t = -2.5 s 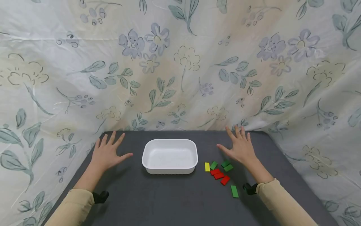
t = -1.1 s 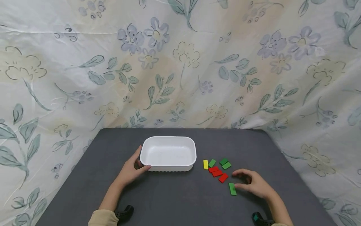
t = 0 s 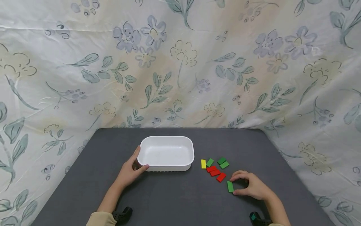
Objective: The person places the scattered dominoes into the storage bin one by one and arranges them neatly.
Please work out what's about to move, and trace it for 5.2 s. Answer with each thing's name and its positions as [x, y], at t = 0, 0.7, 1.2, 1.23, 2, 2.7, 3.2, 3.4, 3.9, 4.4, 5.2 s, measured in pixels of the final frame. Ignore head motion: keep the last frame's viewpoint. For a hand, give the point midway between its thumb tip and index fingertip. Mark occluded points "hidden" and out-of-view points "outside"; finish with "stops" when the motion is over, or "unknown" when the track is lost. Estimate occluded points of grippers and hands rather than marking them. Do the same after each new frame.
green domino: [230, 186] [228, 182] [229, 181] [229, 181] [225, 153] [196, 146] [176, 145] [169, 147] [160, 149] [154, 153] [150, 151]
right hand: [233, 188] [230, 186] [230, 185] [230, 185] [227, 157] [198, 148] [177, 147] [170, 149] [160, 152] [155, 154] [151, 153]

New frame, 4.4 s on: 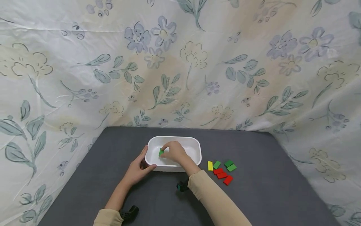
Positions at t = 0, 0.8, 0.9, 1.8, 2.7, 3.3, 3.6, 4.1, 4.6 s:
right hand: [162, 154] [158, 153] [159, 152] [184, 152] [232, 167] [234, 172] [235, 172] [235, 170] [235, 164]

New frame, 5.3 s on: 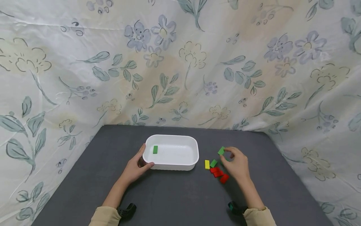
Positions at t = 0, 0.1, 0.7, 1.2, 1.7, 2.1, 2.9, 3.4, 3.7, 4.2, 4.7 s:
green domino: [221, 151] [219, 150] [201, 145] [187, 143] [177, 144] [170, 144] [161, 148] [159, 149] stops
right hand: [224, 154] [221, 153] [204, 147] [190, 145] [180, 145] [172, 145] [164, 148] [162, 150] [161, 151] [161, 151] [161, 147]

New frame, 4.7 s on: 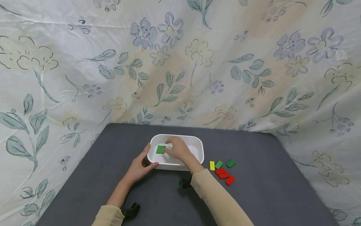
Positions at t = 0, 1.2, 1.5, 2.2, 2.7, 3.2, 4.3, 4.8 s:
green domino: [219, 164] [219, 164] [219, 164] [217, 168] [218, 168] [219, 167] [208, 150] [193, 149]
right hand: [165, 147] [214, 161] [218, 166] [218, 169] [219, 170] [221, 169] [211, 152] [195, 151]

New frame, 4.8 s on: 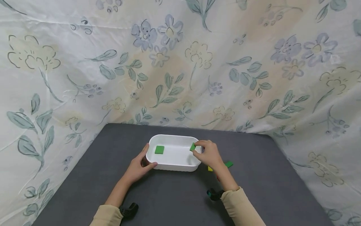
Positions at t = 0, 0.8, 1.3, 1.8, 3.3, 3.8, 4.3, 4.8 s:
green domino: [193, 148] [174, 151] [170, 151] [167, 151] stops
right hand: [195, 149] [176, 152] [172, 152] [169, 152] [167, 151] [167, 150] [174, 147] [197, 153]

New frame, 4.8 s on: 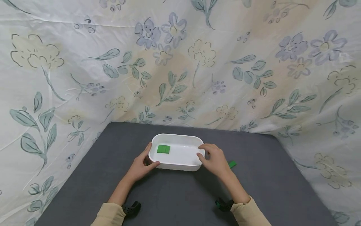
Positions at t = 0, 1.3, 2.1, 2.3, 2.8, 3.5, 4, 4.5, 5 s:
dark green domino: [232, 164] [232, 164] [232, 164] [231, 165] [232, 165] [233, 161] [233, 158] [225, 150] [207, 146]
right hand: [199, 152] [237, 167] [235, 167] [233, 166] [234, 167] [235, 163] [235, 159] [227, 152] [209, 149]

